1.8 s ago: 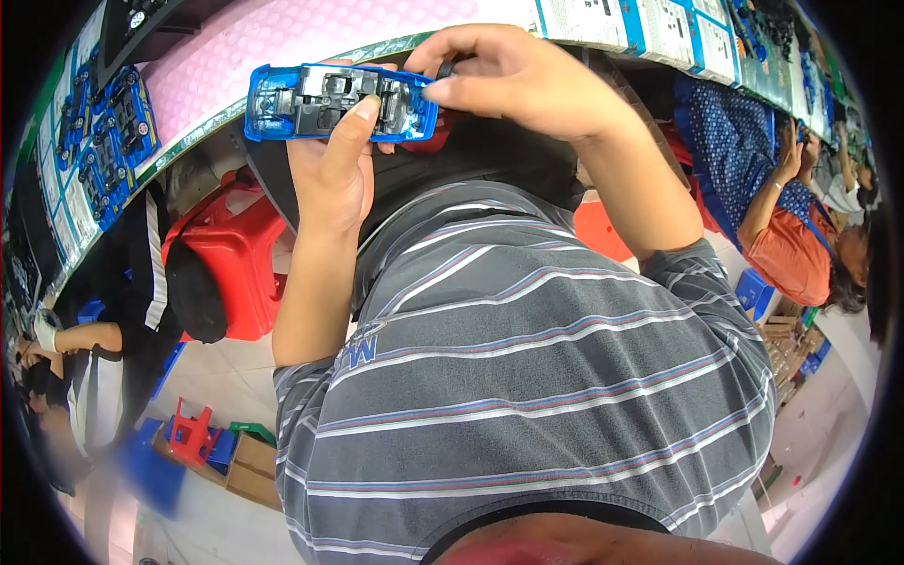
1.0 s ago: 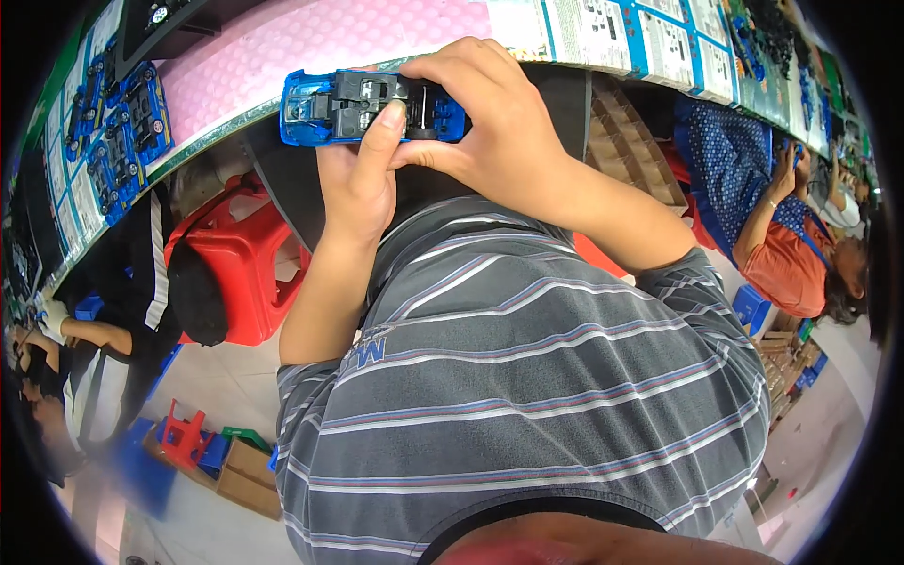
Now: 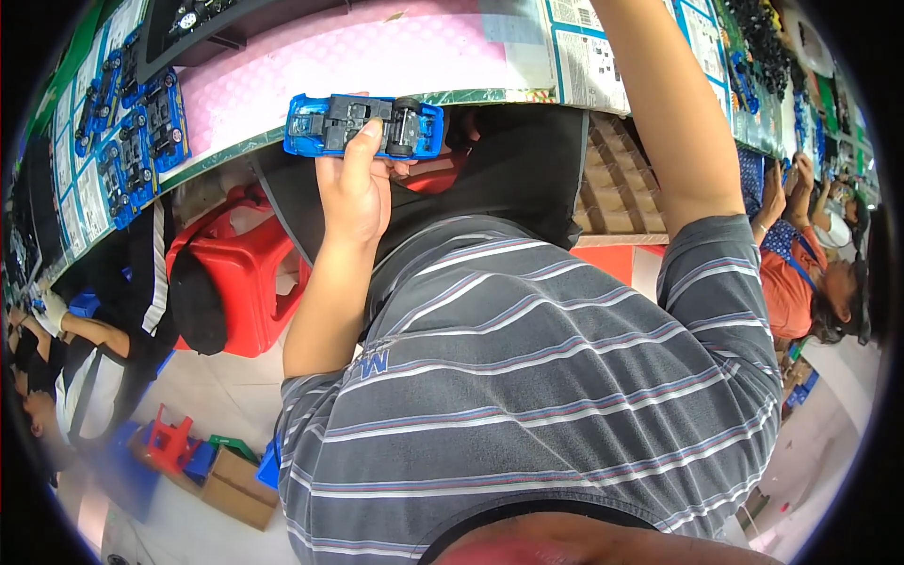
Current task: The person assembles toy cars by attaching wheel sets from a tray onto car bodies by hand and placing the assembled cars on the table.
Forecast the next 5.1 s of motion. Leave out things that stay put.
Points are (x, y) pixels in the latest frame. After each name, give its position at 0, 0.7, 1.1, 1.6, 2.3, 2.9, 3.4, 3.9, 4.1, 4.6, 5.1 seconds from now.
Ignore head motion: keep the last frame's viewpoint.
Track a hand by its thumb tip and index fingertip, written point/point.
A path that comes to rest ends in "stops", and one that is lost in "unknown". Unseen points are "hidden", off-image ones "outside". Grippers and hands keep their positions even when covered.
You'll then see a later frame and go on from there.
blue toy car body: (363, 127) (376, 120) (371, 130) (383, 129) (154, 228) hidden hidden hidden hidden hidden hidden
blue toy car body: hidden hidden hidden hidden (729, 76) (729, 76) (714, 61) (442, 104) (386, 90) (379, 75) (393, 80)
black wheel set on axle: (404, 126) hidden hidden hidden (174, 222) hidden hidden hidden hidden hidden hidden
black wheel set on axle: hidden (371, 121) (360, 130) (372, 128) (128, 237) hidden hidden hidden hidden hidden hidden
black wheel set on axle: hidden hidden hidden hidden hidden hidden hidden hidden hidden (497, 7) (440, 72)
left hand: (370, 122)/(372, 93) (414, 139)/(397, 99) (412, 149)/(393, 113) (417, 150)/(406, 116) (142, 233)/(137, 223) (90, 203)/(98, 200) (70, 245)/(62, 251) (453, 115)/(449, 79) (399, 94)/(399, 67) (399, 80)/(406, 63) (420, 86)/(405, 54)
right hand: outside (357, 172)/(374, 97) (352, 177)/(365, 103) (362, 170)/(372, 95) (533, 23)/(538, 21) (580, 41)/(582, 37) (713, 78)/(728, 66) outside outside (516, 29)/(505, 13) (451, 105)/(450, 26)

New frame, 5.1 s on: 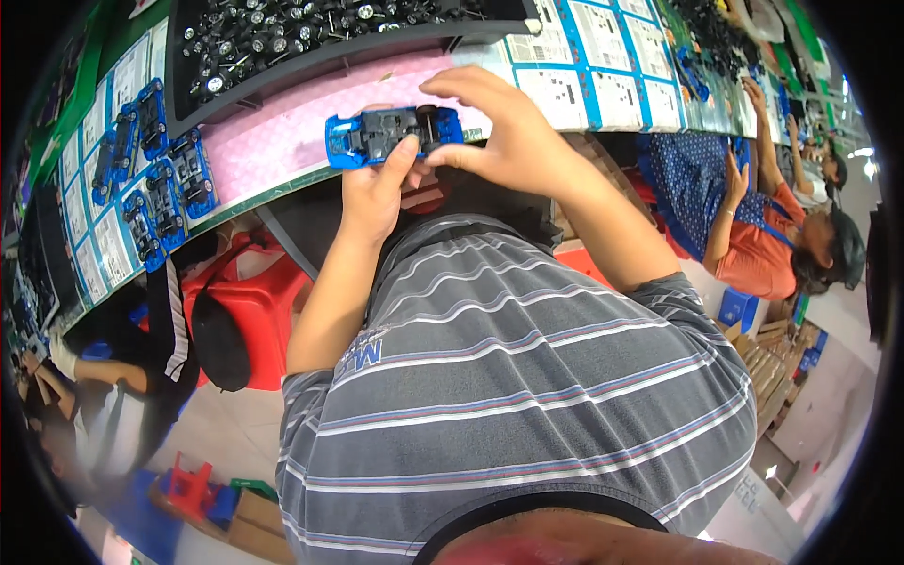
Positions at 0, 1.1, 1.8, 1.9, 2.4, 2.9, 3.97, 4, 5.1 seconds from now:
blue toy car body: (394, 137) (375, 130) (368, 135) (375, 134) (326, 151) (182, 233) hidden hidden hidden
blue toy car body: hidden hidden hidden hidden (660, 80) (660, 80) (666, 70) (660, 61) (386, 97)
black wheel set on axle: (429, 127) (411, 123) (386, 136) (383, 138) (365, 148) (207, 226) hidden hidden hidden
black wheel set on axle: hidden hidden (375, 87) (357, 134) (289, 148) (151, 243) hidden hidden hidden
left hand: (413, 138)/(396, 111) (392, 132)/(387, 117) (408, 142)/(399, 126) (411, 154)/(403, 130) (316, 156)/(325, 132) (178, 238)/(167, 217) (108, 234)/(89, 233) (113, 214)/(92, 214) (379, 119)/(371, 85)
right hand: (440, 152)/(432, 91) outside (390, 122)/(388, 71) (367, 158)/(358, 109) (402, 107)/(401, 77) (473, 84)/(473, 78) (660, 85)/(666, 55) (653, 81)/(663, 52) (448, 109)/(439, 53)

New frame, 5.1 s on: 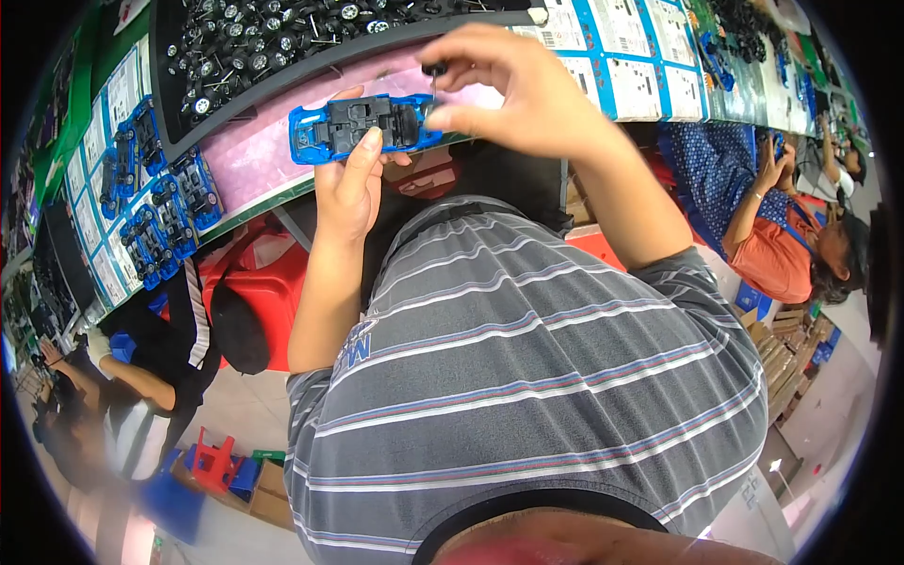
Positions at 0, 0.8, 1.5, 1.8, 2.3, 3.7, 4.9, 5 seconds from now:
blue toy car body: (364, 127) (386, 158) (389, 161) (392, 161) (393, 157) (363, 139) stops
black wheel set on axle: (434, 88) (462, 106) (466, 108) (467, 109) (470, 112) (400, 130) hidden hidden
left hand: (372, 129)/(363, 88) (413, 154)/(403, 122) (416, 156)/(404, 125) (416, 153)/(404, 127) (420, 150)/(409, 129) (370, 130)/(371, 120) (396, 146)/(399, 137) (394, 149)/(399, 141)
right hand: (439, 122)/(426, 58) (451, 147)/(426, 125) (445, 141)/(430, 129) (449, 138)/(432, 125) (449, 139)/(435, 126) outside (358, 162)/(338, 124) (357, 161)/(334, 112)

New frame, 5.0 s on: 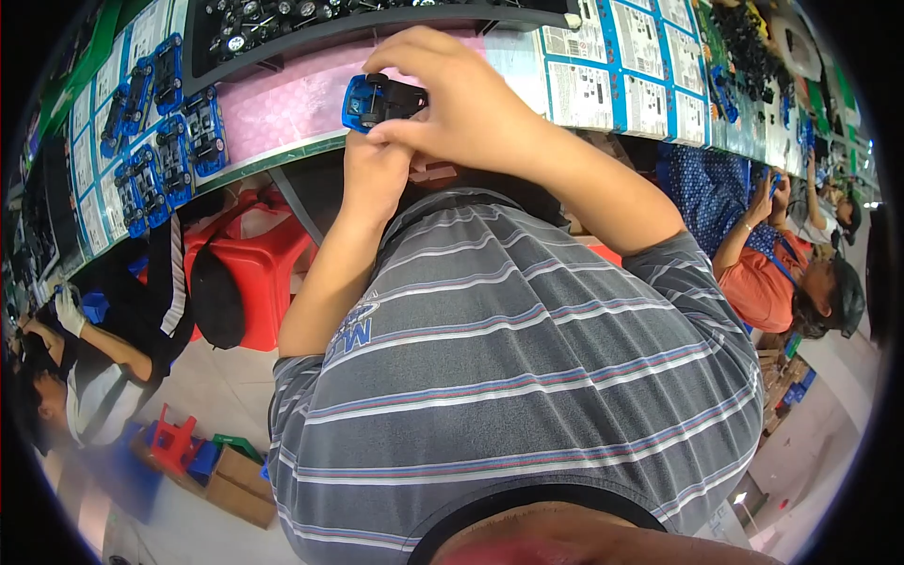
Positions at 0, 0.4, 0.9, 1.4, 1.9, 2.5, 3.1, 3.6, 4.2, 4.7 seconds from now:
blue toy car body: (393, 103) (387, 119) (231, 184) (79, 197) (105, 135) (111, 120) stops
blue toy car body: (722, 95) (722, 95) (722, 95) (722, 95) (722, 95) (722, 95) (650, 63) (451, 96) (429, 84) (421, 101)
black wheel set on axle: hidden (424, 144) (276, 186) (97, 204) hidden hidden hidden hidden hidden hidden
black wheel set on axle: (374, 99) (357, 104) (207, 177) (74, 186) hidden hidden hidden hidden hidden hidden
black wheel set on axle: hidden hidden hidden hidden hidden hidden hidden hidden (468, 83) (448, 105)
left hand: (418, 122)/(423, 117) (399, 120)/(401, 114) (232, 175)/(223, 160) (79, 193)/(82, 192) (102, 134)/(108, 135) (86, 156)/(83, 167) (498, 128)/(483, 85) (454, 110)/(452, 88) (428, 98)/(425, 67) (420, 116)/(415, 77)
right hand: (386, 121)/(376, 67) (383, 120)/(373, 72) (499, 77)/(500, 73) (517, 76)/(517, 69) (525, 82)/(525, 73) (633, 81)/(639, 75) (623, 92)/(641, 60) outside (487, 117)/(490, 84) outside

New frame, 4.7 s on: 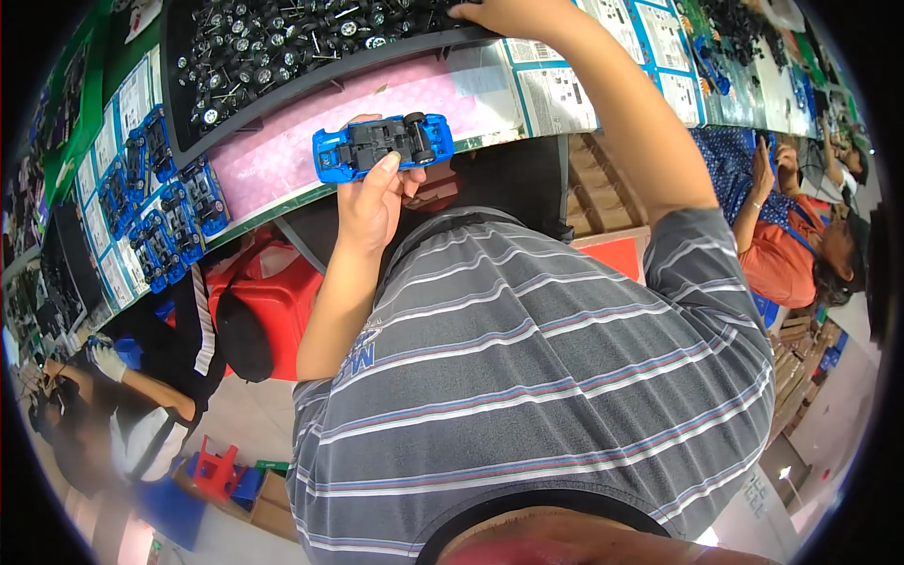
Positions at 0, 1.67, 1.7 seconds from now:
left hand: (391, 156)/(384, 115) (409, 170)/(412, 162) (409, 174)/(413, 173)
right hand: (445, 7)/(453, 0) (369, 174)/(356, 89) (366, 184)/(351, 102)

